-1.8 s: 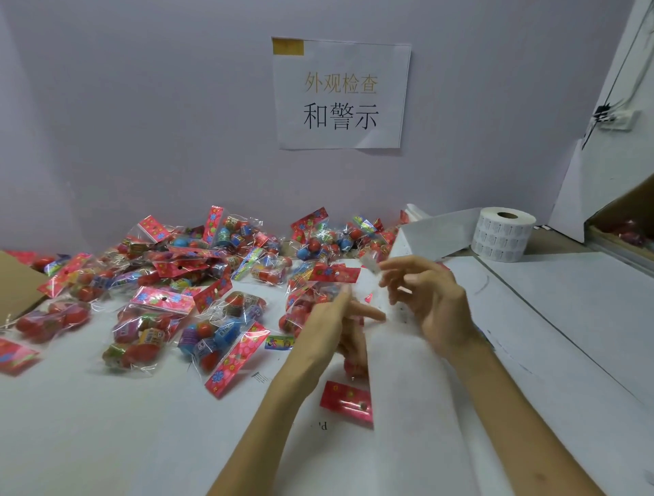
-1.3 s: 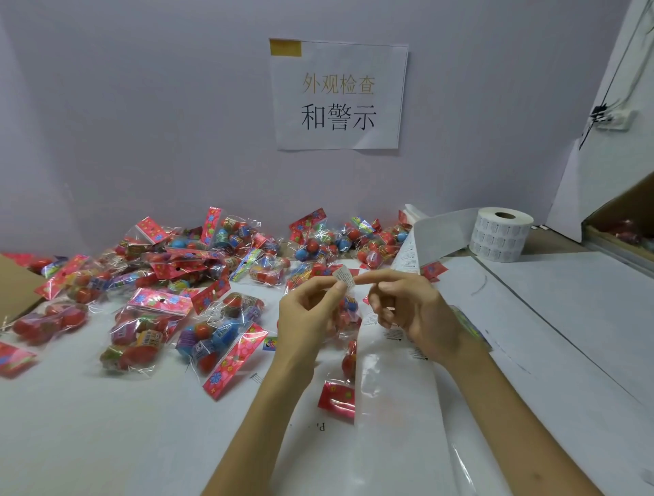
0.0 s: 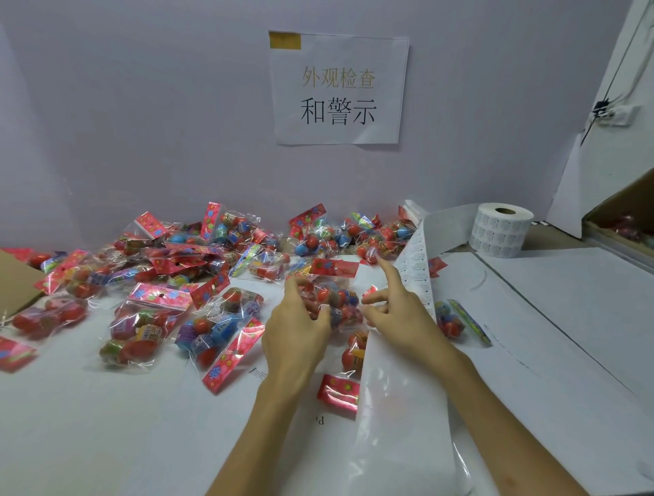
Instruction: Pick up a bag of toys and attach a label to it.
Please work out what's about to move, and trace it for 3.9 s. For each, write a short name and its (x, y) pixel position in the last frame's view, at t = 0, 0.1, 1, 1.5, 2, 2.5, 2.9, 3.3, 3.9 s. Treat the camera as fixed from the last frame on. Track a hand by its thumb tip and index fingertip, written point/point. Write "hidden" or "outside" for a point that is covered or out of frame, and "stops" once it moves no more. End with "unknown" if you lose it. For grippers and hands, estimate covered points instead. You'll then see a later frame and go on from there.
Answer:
clear bag of colorful toy eggs with red floral header: (331, 295) (332, 288) (335, 270) (329, 261) (325, 274) (323, 274) (334, 277) (328, 274) (320, 266)
small white label sticker: (372, 253) (377, 248) (388, 230) (364, 236) (367, 257) (370, 265) (378, 273) (377, 268) (362, 277)
left hand: (327, 299)/(309, 277) (325, 297)/(307, 272) (363, 280)/(346, 260) (336, 278)/(330, 272) (332, 288)/(314, 276) (334, 287)/(317, 274) (338, 294)/(333, 268) (325, 291)/(320, 273) (328, 274)/(321, 268)
right hand: (357, 302)/(376, 248) (356, 301)/(382, 246) (363, 273)/(383, 234) (393, 261)/(366, 243) (388, 261)/(369, 259) (392, 264)/(388, 268) (384, 267)/(387, 267) (386, 259)/(390, 260) (365, 277)/(372, 275)

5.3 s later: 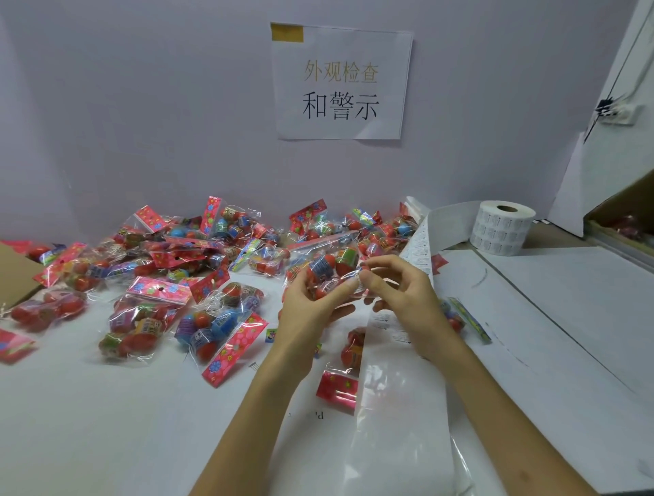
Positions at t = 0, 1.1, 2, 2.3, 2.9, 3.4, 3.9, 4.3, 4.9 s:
clear bag of colorful toy eggs with red floral header: (331, 266) (326, 267) (331, 269) (330, 268) (332, 268) (334, 269) (326, 269) (317, 263) (321, 261)
left hand: (357, 278)/(340, 262) (352, 277)/(343, 264) (345, 275)/(340, 264) (353, 274)/(339, 261) (357, 277)/(340, 261) (358, 292)/(336, 262) (353, 287)/(322, 257) (347, 283)/(335, 266) (354, 284)/(344, 263)
right hand: (361, 271)/(361, 264) (356, 280)/(356, 263) (358, 279)/(356, 274) (358, 279)/(357, 271) (366, 277)/(360, 269) (366, 277)/(360, 270) (359, 283)/(358, 266) (353, 285)/(359, 275) (360, 283)/(361, 270)

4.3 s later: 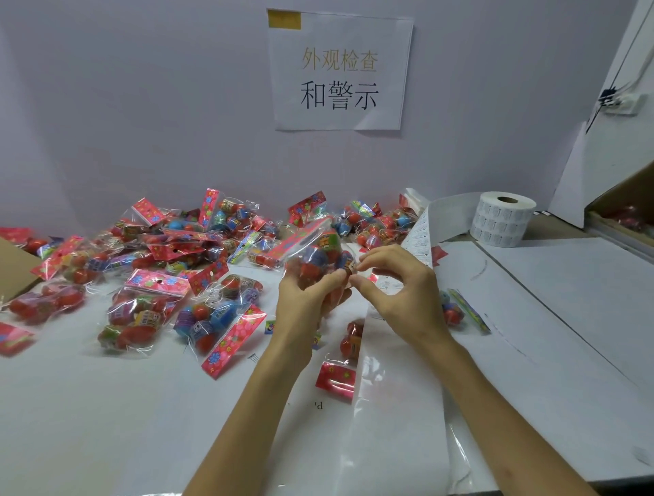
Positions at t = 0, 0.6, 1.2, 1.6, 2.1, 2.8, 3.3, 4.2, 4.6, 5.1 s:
clear bag of colorful toy eggs with red floral header: (316, 255) (319, 252) (321, 254) (324, 253) (331, 250) (336, 250) (310, 248) (320, 243) stops
small white label sticker: (350, 269) (356, 268) (353, 267) (362, 267) (361, 270) (364, 275) (355, 263) (359, 267) (360, 265) (354, 270)
left hand: (346, 275)/(334, 258) (353, 275)/(343, 255) (348, 274)/(331, 258) (353, 274)/(332, 257) (357, 273)/(334, 251) (360, 276)/(340, 256) (338, 265)/(331, 253) (334, 261)/(316, 241) (328, 256)/(315, 243) (344, 263)/(322, 245)
right hand: (352, 276)/(358, 266) (359, 275)/(360, 261) (359, 276)/(361, 265) (365, 274)/(365, 267) (356, 275)/(361, 261) (363, 270)/(367, 264) (357, 269)/(363, 260) (361, 266)/(362, 270) (362, 265)/(362, 269) (352, 273)/(360, 276)

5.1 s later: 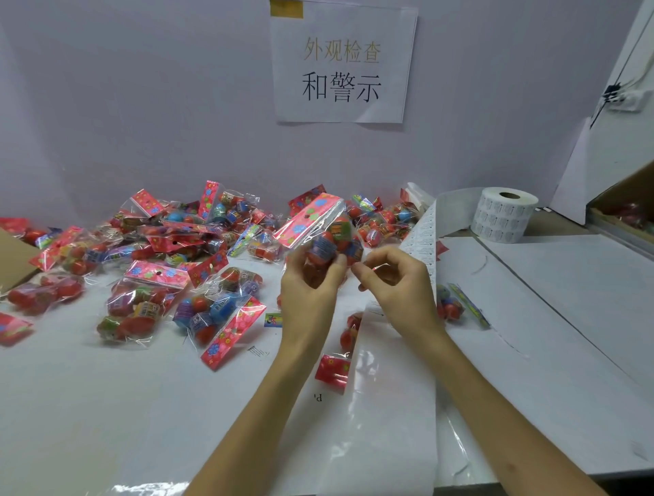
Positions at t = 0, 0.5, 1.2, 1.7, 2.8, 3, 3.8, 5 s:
clear bag of colorful toy eggs with red floral header: (323, 235) (313, 242) (316, 240) (308, 243) (310, 247) (310, 249) (322, 249) (328, 252)
small white label sticker: (355, 263) (351, 264) (361, 254) hidden hidden (368, 249) (361, 259) (357, 267)
left hand: (345, 255)/(323, 238) (342, 257)/(319, 240) (323, 251)/(305, 232) (317, 247)/(302, 240) (335, 255)/(306, 243) (339, 257)/(309, 245) (358, 259)/(319, 238) (350, 259)/(329, 245)
right hand: (352, 266)/(361, 269) (349, 266)/(357, 276) (356, 264)/(356, 279) (362, 252)/(355, 262) (373, 250)/(360, 262) (373, 250)/(367, 254) (356, 259)/(364, 245) (362, 258)/(363, 260)

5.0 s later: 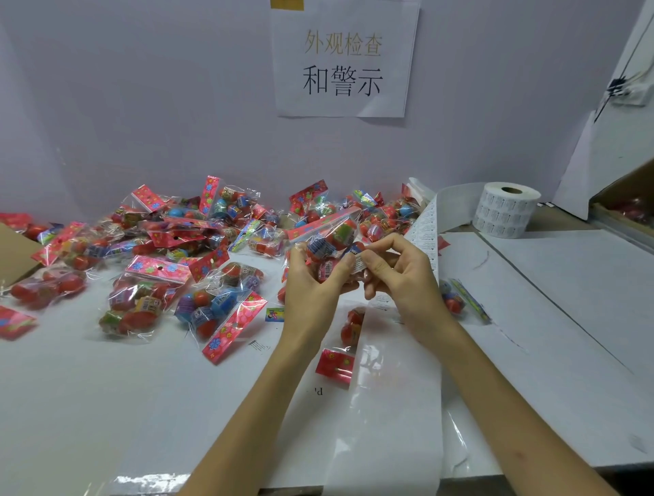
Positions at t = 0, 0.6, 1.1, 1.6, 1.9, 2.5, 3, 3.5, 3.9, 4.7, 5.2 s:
clear bag of colorful toy eggs with red floral header: (328, 246) (331, 239) (359, 256) (366, 261) (353, 278) (396, 258) hidden hidden hidden hidden hidden
clear bag of colorful toy eggs with red floral header: hidden hidden (308, 254) (308, 254) (308, 254) (308, 254) (308, 254) (308, 254) (306, 260) (351, 222) (346, 271)
small white label sticker: (358, 262) (359, 258) (374, 295) (384, 302) (362, 318) (387, 290) hidden hidden hidden hidden hidden
left hand: (350, 254)/(329, 240) (359, 260)/(332, 239) (371, 301)/(358, 261) (377, 276)/(360, 255) (343, 265)/(347, 265) (316, 251)/(315, 250) (334, 257)/(337, 256) (355, 283)/(360, 281) (359, 289)/(361, 278) (333, 265)/(334, 261) (360, 273)/(333, 249)
right hand: (363, 253)/(364, 255) (368, 254)/(365, 247) (375, 241)/(370, 236) (378, 243)/(379, 235) (362, 257)/(362, 251) (428, 243)/(427, 233) (561, 214)/(551, 211) (343, 220)/(349, 221) (309, 243)/(320, 246) (373, 211)/(371, 198) (366, 249)/(363, 239)

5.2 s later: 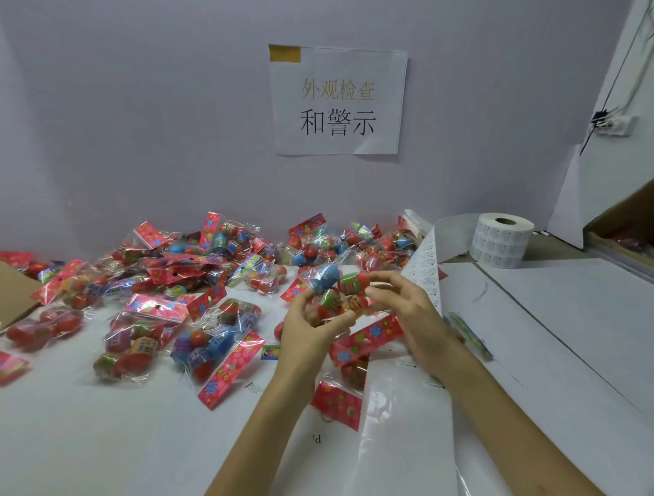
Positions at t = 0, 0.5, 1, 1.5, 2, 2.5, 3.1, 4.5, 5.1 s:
clear bag of colorful toy eggs with red floral header: (344, 307) (335, 301) (342, 298) (345, 303) (348, 292) (354, 310) (347, 293) (306, 289) (286, 308)
long white strip of label backing paper: (406, 354) (406, 354) (406, 354) (406, 354) (406, 354) (406, 354) (406, 354) (382, 333) (365, 314)
left hand: (358, 312)/(331, 286) (346, 308)/(325, 283) (331, 283)/(338, 292) (350, 301)/(322, 279) (340, 284)/(330, 285) (318, 279)/(350, 300) (340, 292)/(342, 292) (333, 316)/(277, 266) (356, 295)/(329, 274)
right hand: (364, 288)/(361, 277) (341, 302)/(340, 300) (353, 296)/(347, 306) (353, 294)/(353, 306) (355, 295)/(353, 285) (369, 306)/(360, 281) (363, 290)/(356, 292) (381, 297)/(375, 293) (376, 300)/(363, 283)

